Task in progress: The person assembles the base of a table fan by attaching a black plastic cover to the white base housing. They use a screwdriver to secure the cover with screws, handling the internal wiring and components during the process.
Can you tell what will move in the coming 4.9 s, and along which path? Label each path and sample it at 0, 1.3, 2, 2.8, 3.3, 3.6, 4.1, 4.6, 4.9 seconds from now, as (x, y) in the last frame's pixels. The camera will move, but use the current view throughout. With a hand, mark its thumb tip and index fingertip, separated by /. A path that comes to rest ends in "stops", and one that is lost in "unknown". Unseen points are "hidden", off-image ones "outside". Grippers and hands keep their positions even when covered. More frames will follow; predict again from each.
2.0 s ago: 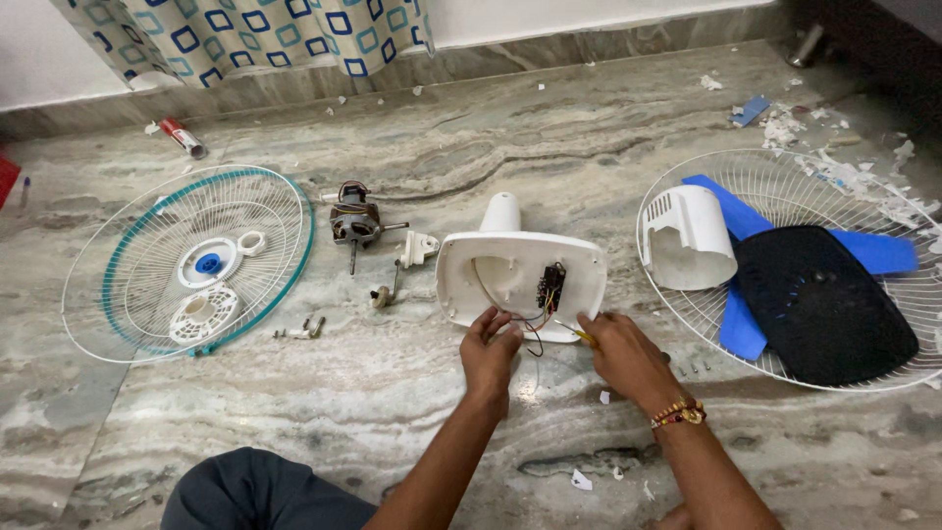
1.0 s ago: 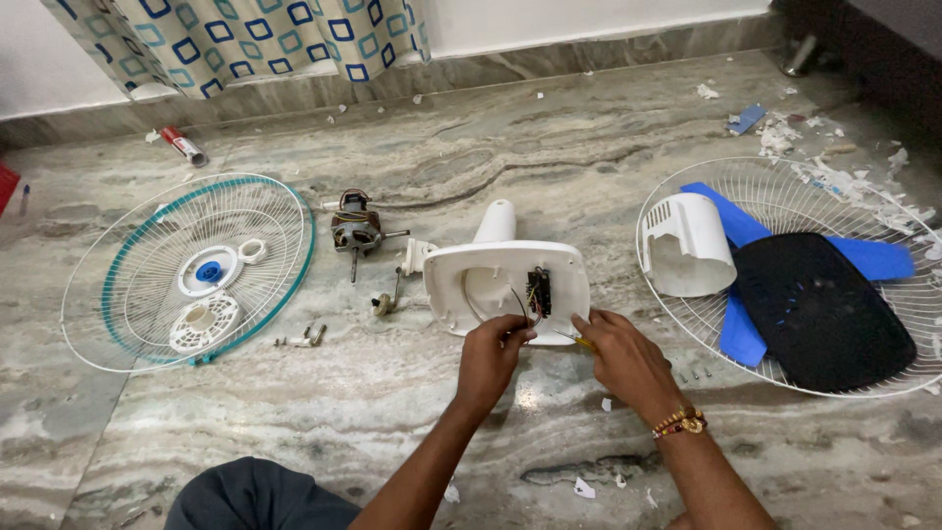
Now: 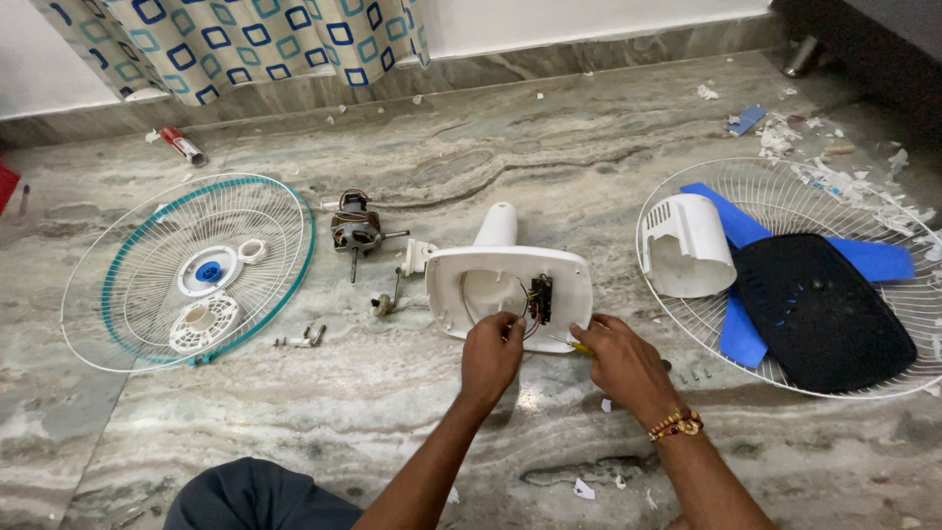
yellow screwdriver: (577, 346) (579, 345) (578, 345) (576, 343) (586, 338) (589, 344) (550, 395) stops
bundle of thin colored wires: (525, 318) (527, 317) (536, 326) (528, 331) (505, 338) stops
left hand: (523, 318)/(520, 318) (527, 334)/(524, 307) (526, 341)/(540, 327) (537, 336)/(524, 332) (496, 365)/(479, 329) (457, 346)/(450, 332) (451, 341)/(452, 332) (451, 342)/(452, 338) (458, 355)/(460, 349)
right hand: (605, 355)/(575, 328) (606, 357)/(576, 330) (604, 355)/(574, 329) (603, 355)/(571, 329) (609, 352)/(580, 330) (596, 358)/(599, 350) (570, 413)/(581, 405) (565, 436)/(566, 416) (547, 438)/(553, 425)

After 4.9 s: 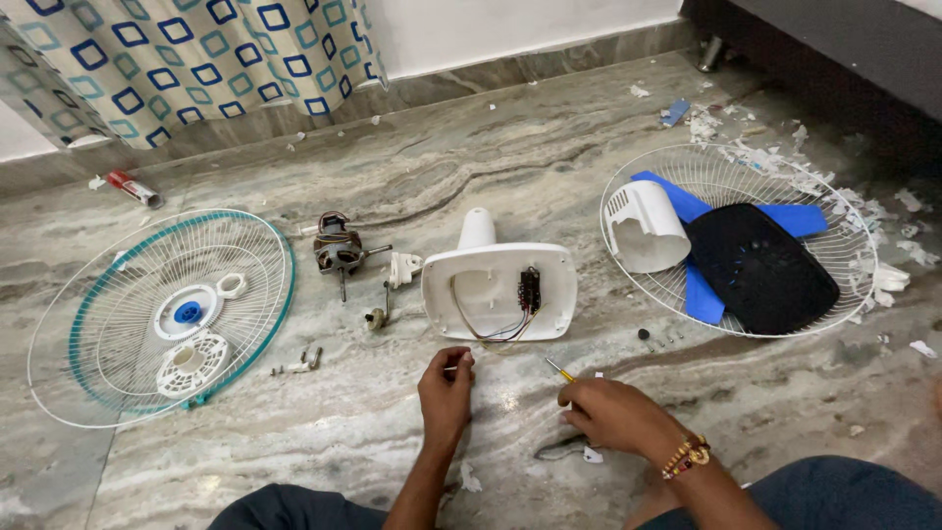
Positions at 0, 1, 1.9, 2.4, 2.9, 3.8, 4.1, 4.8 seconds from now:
black vented plastic cover: (760, 268) (760, 268) (792, 258) (804, 229) (703, 248) (531, 392) (518, 417) (512, 401)
yellow screwdriver: (567, 377) (581, 401) stops
left hand: (468, 358)/(468, 353) (709, 316)/(702, 304) (750, 281)/(744, 295) (756, 260)/(759, 272) (654, 281)/(660, 289) (408, 405)/(405, 389) (439, 421)/(423, 397) (431, 428)/(430, 407)
right hand: (567, 420)/(569, 408) (795, 266)/(805, 277) (834, 250)/(833, 270) (853, 252)/(860, 264) (840, 259)/(848, 264) (604, 376)/(599, 353) (585, 391)/(581, 368) (583, 363)/(586, 343)

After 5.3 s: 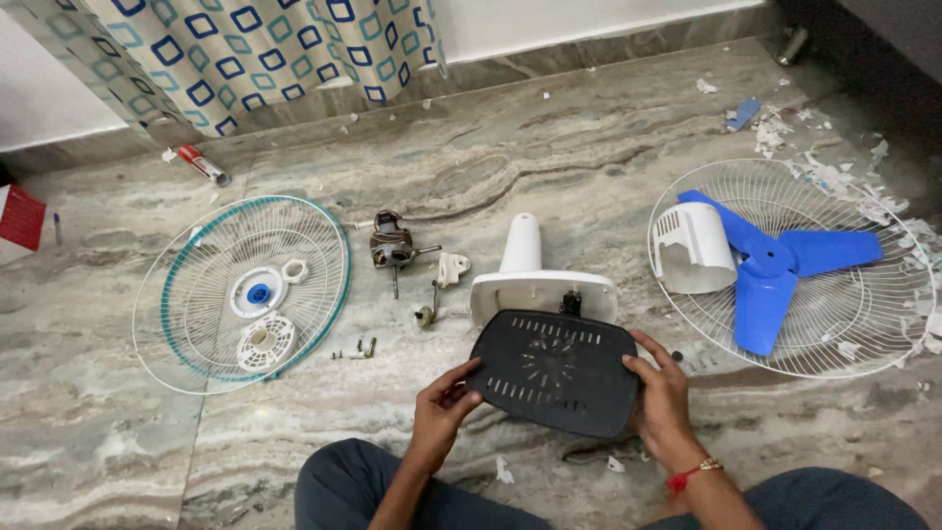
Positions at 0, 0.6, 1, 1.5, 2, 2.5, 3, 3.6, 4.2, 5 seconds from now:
white fan base housing: (539, 289) (539, 289) (539, 289) (539, 289) (539, 289) (539, 289) (539, 289) (539, 289) (539, 289) (540, 263)
black vented plastic cover: (555, 372) (525, 331) (545, 332) (544, 315) (548, 308) stops
left hand: (483, 393)/(476, 357) (449, 331)/(446, 318) (475, 318)/(472, 306) (480, 293)/(470, 290) (484, 289)/(471, 287) (482, 289)/(466, 279) (482, 289)/(465, 279) (481, 289)/(469, 285) (481, 283)/(468, 276) (482, 284)/(482, 264)
right hand: (627, 358)/(627, 332) (616, 345)/(603, 344) (603, 337)/(615, 318) (614, 318)/(622, 308) (620, 319)/(625, 306) (612, 321)/(619, 305) (607, 320)/(618, 310) (610, 317)/(619, 312) (616, 313)/(620, 306) (604, 308)/(618, 278)

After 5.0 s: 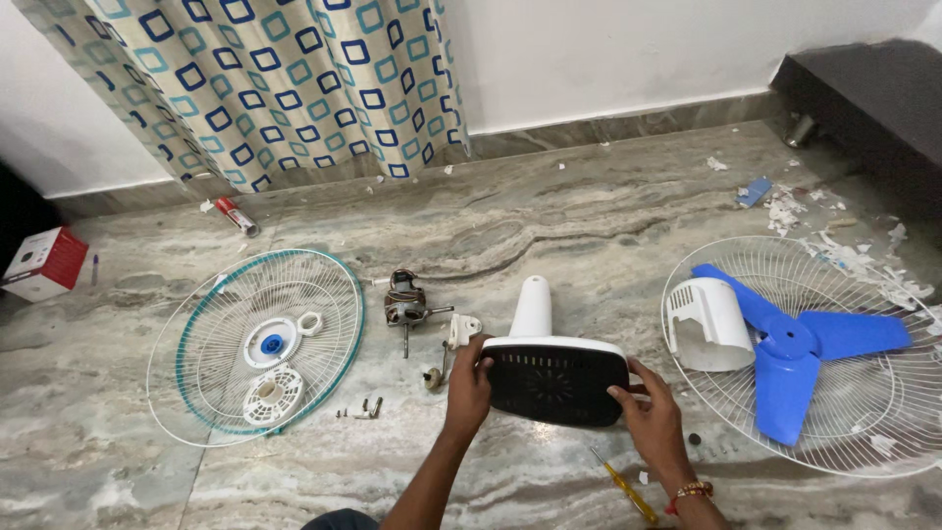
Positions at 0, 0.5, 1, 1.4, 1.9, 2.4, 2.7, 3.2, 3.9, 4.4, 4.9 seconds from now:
black vented plastic cover: (555, 386) (559, 390) (557, 392) (557, 395) (557, 393) (561, 394) (559, 387) (564, 341) (570, 333) stops
left hand: (488, 359)/(489, 337) (486, 370)/(487, 347) (485, 374)/(484, 352) (485, 378)/(485, 355) (525, 430)/(491, 367) (542, 429)/(491, 374) (548, 427)/(487, 375) (549, 411)/(471, 331) (563, 409)/(473, 322) (564, 399)/(474, 319) (551, 402)/(473, 316)
right hand: (613, 390)/(629, 359) (621, 388)/(632, 365) (602, 422)/(624, 380) (609, 419)/(624, 387) (606, 420)/(625, 389) (604, 422)/(627, 387) (588, 423)/(626, 380) (600, 393)/(637, 342) (613, 392)/(665, 332) (608, 404)/(674, 334) (606, 408)/(672, 336)

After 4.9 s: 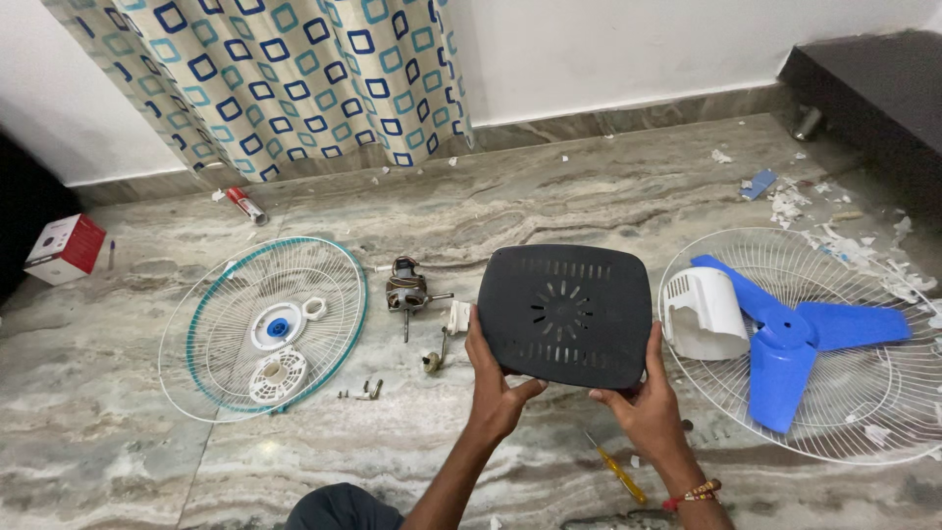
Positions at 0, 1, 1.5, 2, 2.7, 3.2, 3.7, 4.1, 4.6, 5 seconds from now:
white fan base housing: hidden hidden hidden (545, 287) (547, 313) (551, 341) (552, 345) (550, 345) (544, 342) (536, 350)
black vented plastic cover: (564, 315) (567, 315) (564, 320) (545, 348) (556, 370) (561, 383) (565, 387) (564, 386) (559, 386) (549, 393)
left hand: (541, 383)/(468, 301) (545, 361)/(511, 329) (542, 373)/(518, 346) (531, 395)/(515, 375) (507, 380)/(484, 358) (519, 363)/(487, 313) (518, 367)/(521, 341) (515, 367)/(518, 342) (506, 369)/(511, 344) (497, 377)/(502, 352)
right hand: (596, 392)/(663, 323) (596, 376)/(617, 343) (585, 389)/(614, 351) (597, 390)/(608, 363) (600, 380)/(625, 361) (600, 386)/(625, 359) (607, 370)/(624, 332) (610, 372)/(612, 335) (644, 407)/(643, 392) (673, 408)/(676, 400)

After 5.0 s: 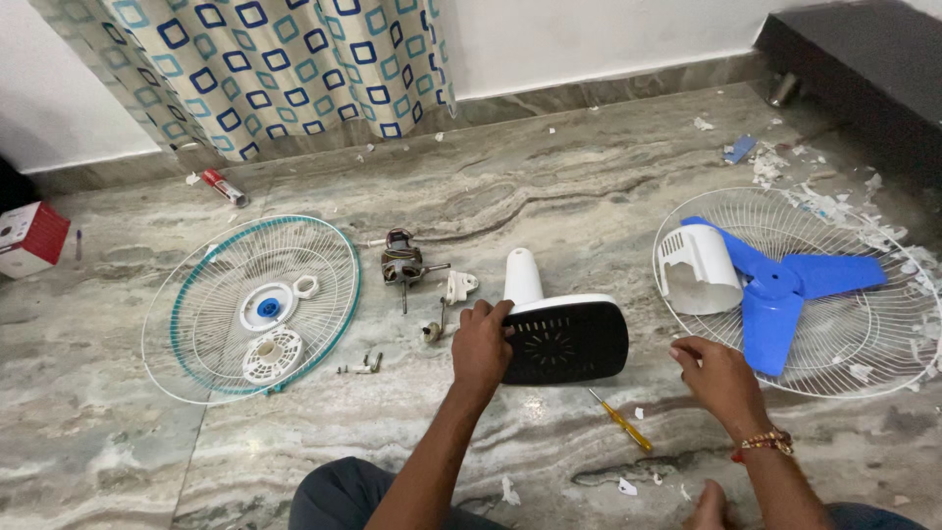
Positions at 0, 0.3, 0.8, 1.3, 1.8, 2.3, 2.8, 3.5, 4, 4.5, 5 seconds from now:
small black rubber foot: (685, 369) (685, 369) (685, 369) (685, 369) (691, 368) (676, 354) (647, 352) (606, 353) (571, 371) (556, 375) hidden
left hand: (506, 331)/(510, 307) (497, 342)/(508, 308) (514, 336)/(501, 290) (470, 358)/(446, 326) (479, 359)/(460, 334) (476, 363)/(460, 337) (492, 371)/(479, 343) (522, 363)/(526, 356) (569, 397)/(568, 370) (550, 383)/(549, 372) (543, 382)/(546, 378)
right hand: (673, 352)/(675, 345) (704, 349)/(704, 342) (685, 351)/(686, 348) (695, 346)/(697, 339) (682, 376)/(689, 359) (673, 360)/(672, 342) (647, 363)/(641, 342) (601, 362)/(603, 351) (582, 378)/(577, 367) (571, 391)/(563, 376) (593, 371)/(591, 364)

